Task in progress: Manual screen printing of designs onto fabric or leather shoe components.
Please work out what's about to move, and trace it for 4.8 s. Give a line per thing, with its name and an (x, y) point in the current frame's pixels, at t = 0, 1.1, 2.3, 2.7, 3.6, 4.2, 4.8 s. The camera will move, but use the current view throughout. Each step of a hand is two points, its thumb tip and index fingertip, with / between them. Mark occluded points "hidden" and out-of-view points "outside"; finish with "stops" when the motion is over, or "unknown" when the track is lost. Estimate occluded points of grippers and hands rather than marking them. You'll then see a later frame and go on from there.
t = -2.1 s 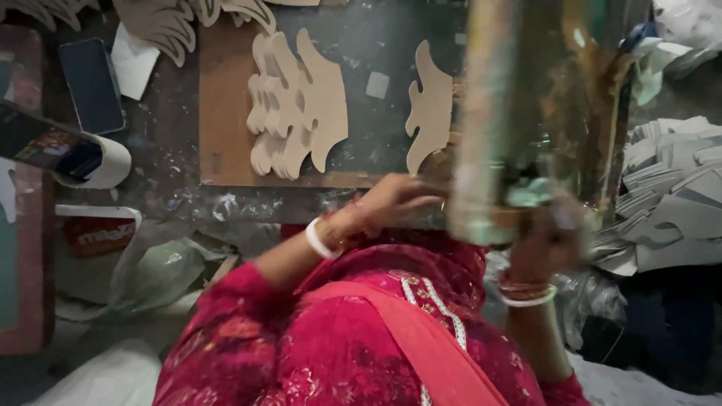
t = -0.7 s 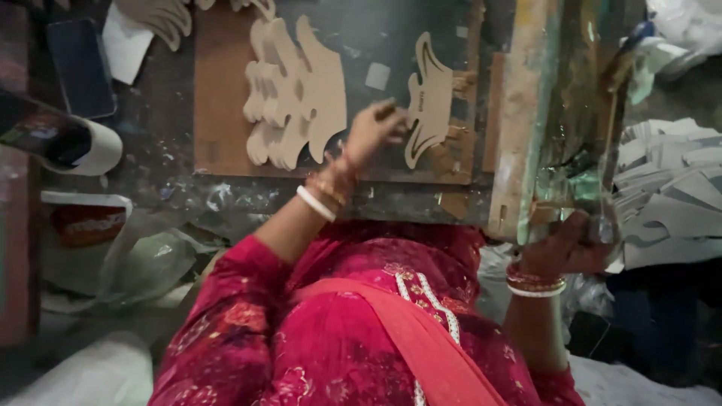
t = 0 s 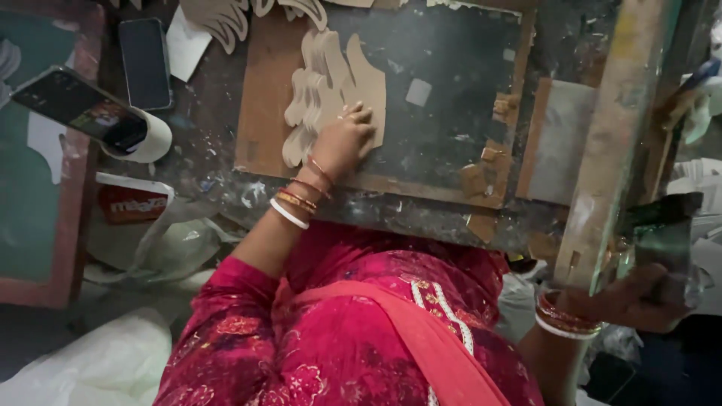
wooden screen printing frame: (637, 130) (669, 176) (552, 108) (553, 105) (707, 116) (676, 147) (673, 152)
small flat squeegee: (666, 242) hidden (476, 120) (463, 157) outside (721, 243) (709, 248)
beige wing-shaped shoe piece: (368, 90) (501, 52) hidden hidden (477, 75) hidden hidden
beige wing-shaped shoe piece: hidden (350, 95) (350, 95) (350, 95) (350, 95) (376, 112) (469, 76)
left hand: (374, 144)/(374, 123) (501, 111)/(511, 102) (413, 223)/(393, 205) (404, 222)/(389, 207) (450, 65)/(443, 58) (385, 160)/(391, 151) (474, 127)/(477, 116)
right hand: (607, 255)/(663, 274) (623, 223)/(619, 224) (484, 130)/(481, 117) (469, 172)/(454, 157) (705, 275)/outside (680, 275)/(716, 286) (704, 286)/(712, 274)

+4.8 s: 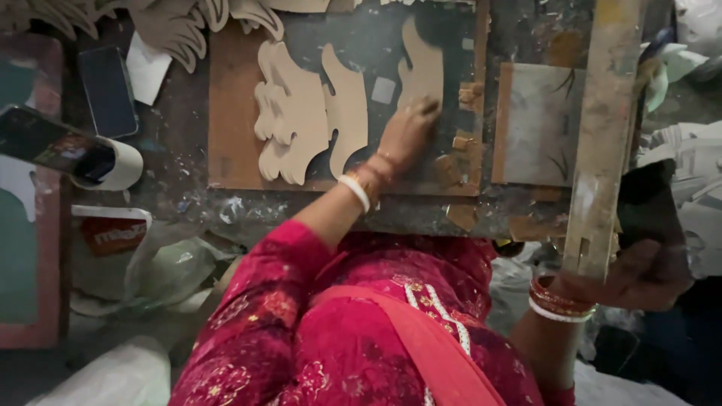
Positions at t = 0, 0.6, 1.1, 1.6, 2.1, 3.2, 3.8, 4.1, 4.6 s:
wooden screen printing frame: (609, 130) (601, 132) (505, 98) (501, 95) (531, 99) (587, 115) (564, 110) (498, 95) (488, 91)
small flat squeegee: (652, 214) (642, 207) (427, 153) (429, 119) (542, 207) (639, 206) (609, 197) (481, 157) (424, 117)
beige wing-shaped shoe piece: (422, 77) (441, 102) (438, 103) (435, 104) (431, 106) hidden hidden hidden hidden
beige wing-shaped shoe piece: (349, 111) (349, 111) (349, 111) (349, 111) (349, 111) (441, 56) (440, 101) hidden hidden
left hand: (435, 125)/(436, 114) (443, 158)/(456, 144) (391, 212)/(372, 196) (375, 218)/(360, 206) (421, 231)/(424, 194) (438, 114)/(457, 99) (440, 161)/(458, 155) (383, 182)/(381, 190) (378, 210)/(357, 200)
right hand: (651, 250)/(658, 238) (641, 242)/(664, 242) (441, 165)/(434, 150) (437, 133)/(424, 121) (522, 210)/(531, 195) (631, 238)/(653, 236) (612, 223)/(617, 222) (490, 171)/(491, 160) (426, 124)/(420, 114)

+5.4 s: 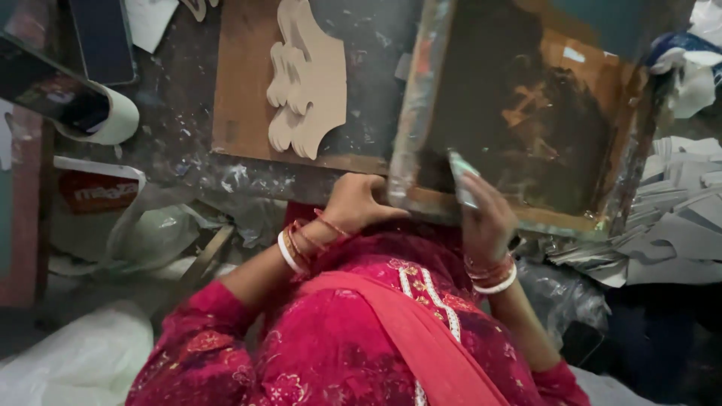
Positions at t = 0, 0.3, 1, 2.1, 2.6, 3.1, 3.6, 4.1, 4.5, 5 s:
wooden screen printing frame: (530, 85) (585, 114) (601, 122) (645, 152) (636, 143) (584, 116) (636, 140) (599, 125) (571, 113) (646, 143)
small flat squeegee: (463, 178) (592, 224) (634, 234) (691, 242) (681, 222) (588, 217) (675, 228) (629, 212) (575, 225) (687, 246)
beige wing-shaped shoe piece: (325, 81) (325, 81) (321, 84) (467, 94) (476, 89) (464, 108) (473, 80) (469, 98) (458, 103) (470, 72)
left hand: (399, 214)/(376, 200) (435, 129)/(427, 107) (338, 140)/(332, 121) (464, 155)/(471, 148) (470, 150)/(482, 140) (457, 182)/(475, 162) (455, 145)/(479, 134) (450, 177)/(472, 166) (443, 177)/(464, 159) (459, 137)/(478, 126)
right hand: (466, 201)/(463, 182) (578, 229)/(603, 215) (622, 260)/(620, 257) (623, 261)/(681, 272) (617, 231)/(686, 251) (570, 222)/(585, 212) (675, 256)/(681, 252) (627, 230)/(629, 236) (562, 226)/(572, 214) (684, 269)/(692, 266)

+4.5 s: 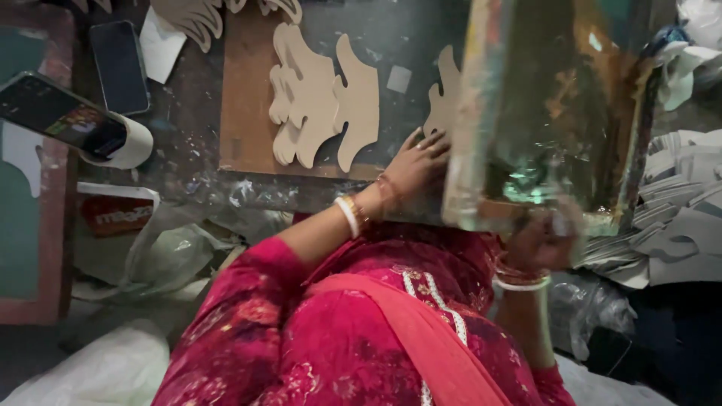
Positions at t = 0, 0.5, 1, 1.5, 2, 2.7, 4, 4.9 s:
wooden screen printing frame: (547, 101) (622, 123) (615, 144) (618, 144) (521, 103) (516, 102) (594, 121) (602, 126)
small flat squeegee: (562, 209) (673, 220) (671, 219) (671, 216) (447, 169) (439, 175) (642, 220) (633, 208)
beige wing-shaped shoe piece: (447, 104) (456, 74) (459, 96) (461, 89) hidden hidden hidden hidden
beige wing-shaped shoe piece: (360, 101) (360, 101) (360, 101) (360, 101) (360, 101) (360, 101) (388, 115) (455, 95)
left hand: (437, 176)/(456, 156) (449, 136)/(467, 124) (438, 162)/(466, 142) (455, 149)/(469, 143) (402, 205)/(390, 195) (384, 218)/(365, 206) (388, 168)/(399, 154) (451, 165)/(463, 153)
right hand: (550, 210)/(558, 198) (671, 243)/(680, 240) (672, 248)/(663, 248) (673, 246)/(681, 239) (454, 189)/(451, 169) (445, 185)/(433, 175) (602, 241)/(644, 251) (634, 228)/(645, 222)

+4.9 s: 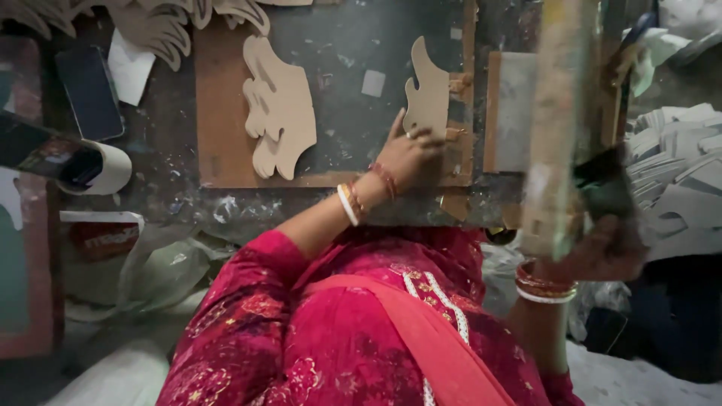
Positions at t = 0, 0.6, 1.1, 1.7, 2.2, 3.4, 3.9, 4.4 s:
wooden screen printing frame: (573, 118) (482, 93) (483, 90) (628, 97) (628, 113) (614, 132) (558, 118) (482, 89)
small flat squeegee: (609, 197) (416, 58) (411, 196) (677, 199) hidden (660, 206) (589, 192) (415, 85)
beige wing-shaped shoe piece: (292, 106) (292, 106) (292, 106) (292, 106) (281, 107) (428, 97) (433, 105) (429, 101)
left hand: (432, 165)/(444, 152) (367, 220)/(349, 205) (367, 221)/(352, 207) (416, 97)/(413, 93) (312, 146)/(297, 119) (423, 148)/(444, 134) (443, 182)/(450, 168) (370, 211)/(351, 200)
right hand: (611, 217)/(622, 210) (424, 69)/(425, 61) (423, 211)/(408, 194) (652, 231)/(678, 226) (629, 243)/(669, 247) (640, 245)/(673, 245) (598, 214)/(621, 217) (419, 93)/(418, 84)

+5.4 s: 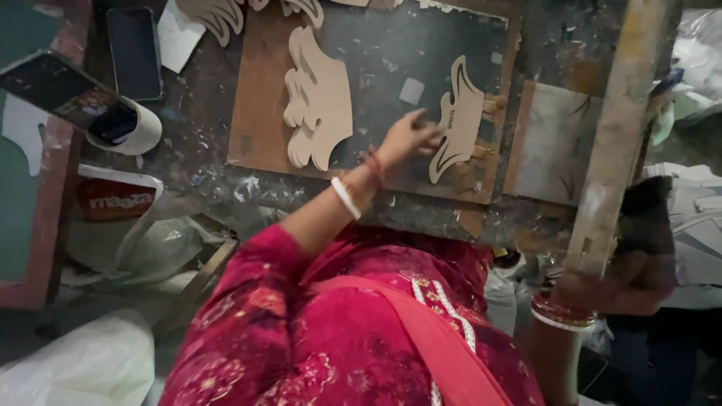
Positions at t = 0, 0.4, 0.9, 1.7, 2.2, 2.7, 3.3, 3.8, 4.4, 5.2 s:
wooden screen printing frame: (620, 130) (644, 113) (614, 121) (633, 156) (628, 134) (566, 142) (529, 123) (523, 107) (590, 146) (599, 161)
small flat squeegee: (649, 226) (666, 231) (628, 237) (660, 256) (655, 236) (576, 243) (470, 71) (466, 193) (619, 255) (628, 251)
beige wing-shaped shoe piece: (331, 98) (331, 98) (332, 110) (462, 114) (461, 108) (464, 126) hidden hidden (460, 110) hidden
beige wing-shaped shoe piece: hidden hidden hidden (329, 103) (329, 103) (329, 103) (329, 103) (329, 103) (329, 103) (422, 121)
left hand: (442, 131)/(430, 110) (379, 37)/(371, 23) (351, 142)/(349, 140) (452, 173)/(466, 160) (459, 164)/(473, 157) (444, 224)/(457, 216) (388, 229)/(373, 211) (398, 225)/(379, 208) (449, 104)/(441, 102) (409, 173)/(428, 155)
right hand: (636, 254)/(641, 254) (654, 265)/(659, 256) (582, 259)/(617, 264) (615, 281)/(667, 293) (594, 235)/(652, 254) (560, 242)/(570, 235) (472, 79)/(468, 64) (477, 210)/(475, 195) (581, 259)/(606, 249) (538, 300)/(621, 279)

